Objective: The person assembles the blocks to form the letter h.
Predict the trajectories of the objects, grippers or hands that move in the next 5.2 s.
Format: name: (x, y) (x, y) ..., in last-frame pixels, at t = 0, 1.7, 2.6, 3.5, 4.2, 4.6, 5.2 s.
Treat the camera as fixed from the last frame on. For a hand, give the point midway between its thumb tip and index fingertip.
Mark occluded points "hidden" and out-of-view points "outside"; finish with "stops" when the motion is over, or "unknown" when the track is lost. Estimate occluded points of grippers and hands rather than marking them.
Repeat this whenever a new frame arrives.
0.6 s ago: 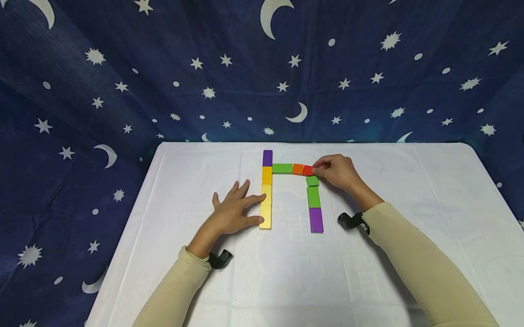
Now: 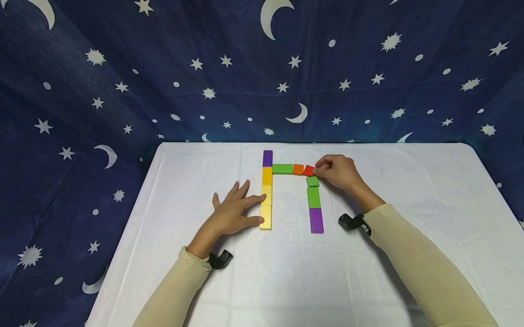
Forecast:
right hand: (318, 170) (316, 199) (318, 208) (321, 192) (321, 185) (321, 189) (319, 211)

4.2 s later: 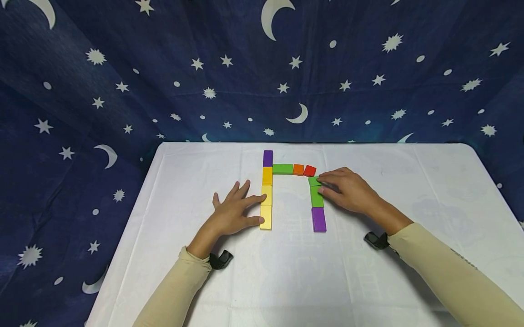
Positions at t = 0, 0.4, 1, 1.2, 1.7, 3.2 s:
right hand: (321, 186) (321, 190) (320, 211) stops

